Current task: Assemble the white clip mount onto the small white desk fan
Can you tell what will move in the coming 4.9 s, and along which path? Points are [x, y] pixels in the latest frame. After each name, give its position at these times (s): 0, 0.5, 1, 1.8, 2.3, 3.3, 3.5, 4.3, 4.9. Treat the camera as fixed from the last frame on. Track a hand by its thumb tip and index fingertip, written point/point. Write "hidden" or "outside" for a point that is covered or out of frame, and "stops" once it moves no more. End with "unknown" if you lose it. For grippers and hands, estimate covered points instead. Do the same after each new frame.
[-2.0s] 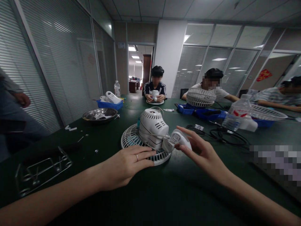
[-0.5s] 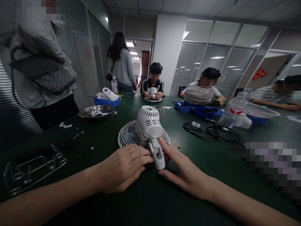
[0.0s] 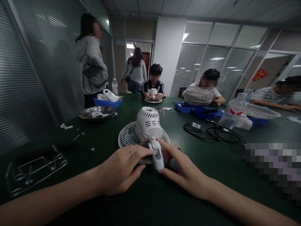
white knob bolt: hidden hidden hidden hidden hidden [138, 157] [138, 150] [139, 152] [140, 153]
left hand: [142, 167]/[154, 154] [143, 170]/[161, 159] [144, 171]/[161, 159] [126, 111]/[128, 109] [124, 118]/[125, 113] [142, 153]/[142, 161] [142, 146]/[139, 154] [147, 150]/[145, 159] [149, 150]/[145, 163]

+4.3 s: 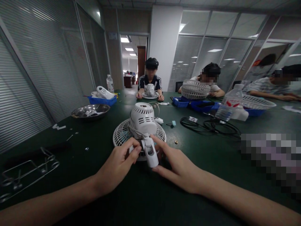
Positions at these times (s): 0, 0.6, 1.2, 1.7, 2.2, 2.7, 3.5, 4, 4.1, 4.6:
small white desk fan: [141, 127] [141, 127] [140, 127] [137, 128] [138, 127] [138, 128] [138, 130] [135, 130] stops
white knob bolt: [132, 149] [133, 151] [133, 153] [134, 161] [127, 145] [120, 143] [109, 129] hidden hidden hidden
small teal knob: [174, 123] hidden hidden hidden hidden hidden hidden hidden hidden [188, 113]
left hand: [140, 147]/[139, 156] [142, 147]/[139, 160] [143, 148]/[140, 159] [142, 164]/[143, 165] [137, 147]/[139, 148] [127, 140]/[128, 146] [119, 128]/[117, 125] [118, 130]/[115, 133] [119, 132]/[114, 135] [121, 137]/[116, 134]
right hand: [155, 169]/[150, 136] [154, 169]/[149, 136] [156, 170]/[150, 141] [154, 168]/[149, 138] [152, 165]/[148, 137] [138, 168]/[138, 140] [162, 121]/[161, 122] [159, 122]/[158, 120] [163, 121]/[163, 120] [187, 111]/[187, 111]

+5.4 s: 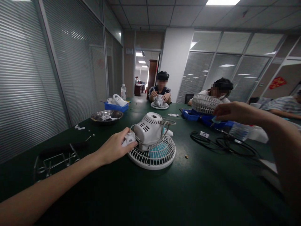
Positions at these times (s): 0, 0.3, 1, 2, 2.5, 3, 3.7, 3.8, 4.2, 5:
small white desk fan: [151, 139] [151, 139] [151, 139] [146, 112] [152, 98] [158, 82] [149, 142] [148, 142] [150, 144] [146, 143]
small teal knob: [215, 120] [216, 120] [204, 141] stops
left hand: [138, 143]/[133, 140] [138, 142]/[133, 139] [139, 138]/[134, 138] [144, 100]/[137, 96] unknown
right hand: [216, 119]/[214, 116] [217, 118]/[214, 115] [214, 118]/[212, 115] [189, 159]/[191, 160] [189, 160]/[192, 162] [186, 159]/[188, 157] [183, 159]/[186, 160] [183, 158]/[186, 160] [184, 158]/[186, 160] [172, 141]/[172, 139]

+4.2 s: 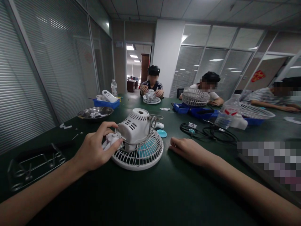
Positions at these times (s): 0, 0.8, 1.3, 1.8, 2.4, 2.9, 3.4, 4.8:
small white desk fan: [137, 137] [135, 137] [134, 137] [134, 138] [135, 138] [136, 137] [131, 136] hidden
left hand: [122, 140]/[117, 128] [114, 126]/[115, 126] [112, 122]/[114, 126] [115, 126]/[110, 137] [119, 131]/[112, 142] [120, 138]/[117, 141] [112, 127]/[105, 144] unknown
right hand: [171, 148]/[173, 150] [161, 134]/[161, 132] [149, 130]/[148, 130] [174, 152]/[171, 152] [169, 150]/[165, 151] [169, 154]/[163, 154] [127, 154]/[121, 156] [111, 138]/[102, 139]

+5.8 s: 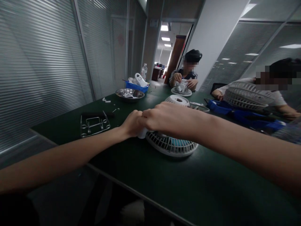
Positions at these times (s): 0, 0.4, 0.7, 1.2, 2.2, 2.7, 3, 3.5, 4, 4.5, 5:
small white desk fan: [173, 137] [174, 135] [174, 135] [174, 130] [173, 134] [174, 134] [177, 123] stops
left hand: [150, 123]/[151, 124] [151, 113]/[148, 126] [153, 114]/[154, 122] [159, 128]/[159, 115] [157, 123]/[157, 116] [158, 122]/[158, 116] [164, 122]/[156, 122] [162, 123]/[157, 117] [163, 117]/[157, 117] [163, 110]/[159, 114] [159, 114]/[158, 114]
right hand: [151, 126]/[146, 127] [155, 124]/[148, 124] [157, 120]/[156, 123] [157, 120]/[157, 119] [155, 118]/[162, 122] unknown

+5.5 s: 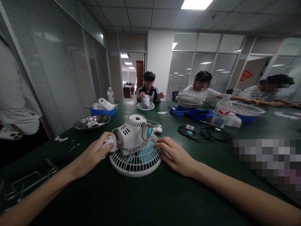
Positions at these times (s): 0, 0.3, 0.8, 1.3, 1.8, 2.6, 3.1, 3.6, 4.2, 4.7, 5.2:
white knob bolt: [166, 154] [166, 148] [162, 150] [158, 153] [153, 156] hidden hidden [170, 145] stops
left hand: [115, 139]/[117, 138] [116, 140]/[116, 140] [116, 144]/[115, 143] [118, 150]/[116, 150] [139, 161]/[137, 167] [146, 168]/[148, 173] [137, 149]/[144, 176] [142, 164]/[145, 170] [139, 163]/[131, 193] [134, 161]/[129, 162] [134, 175]/[131, 167]
right hand: [163, 153]/[153, 148] [164, 149]/[156, 145] [162, 128]/[161, 125] [167, 118]/[168, 115] [152, 163]/[151, 158] [171, 144]/[168, 144] [167, 146]/[163, 137] [160, 182]/[149, 156] [152, 180]/[144, 155] [156, 179]/[145, 156] [156, 180]/[145, 157]

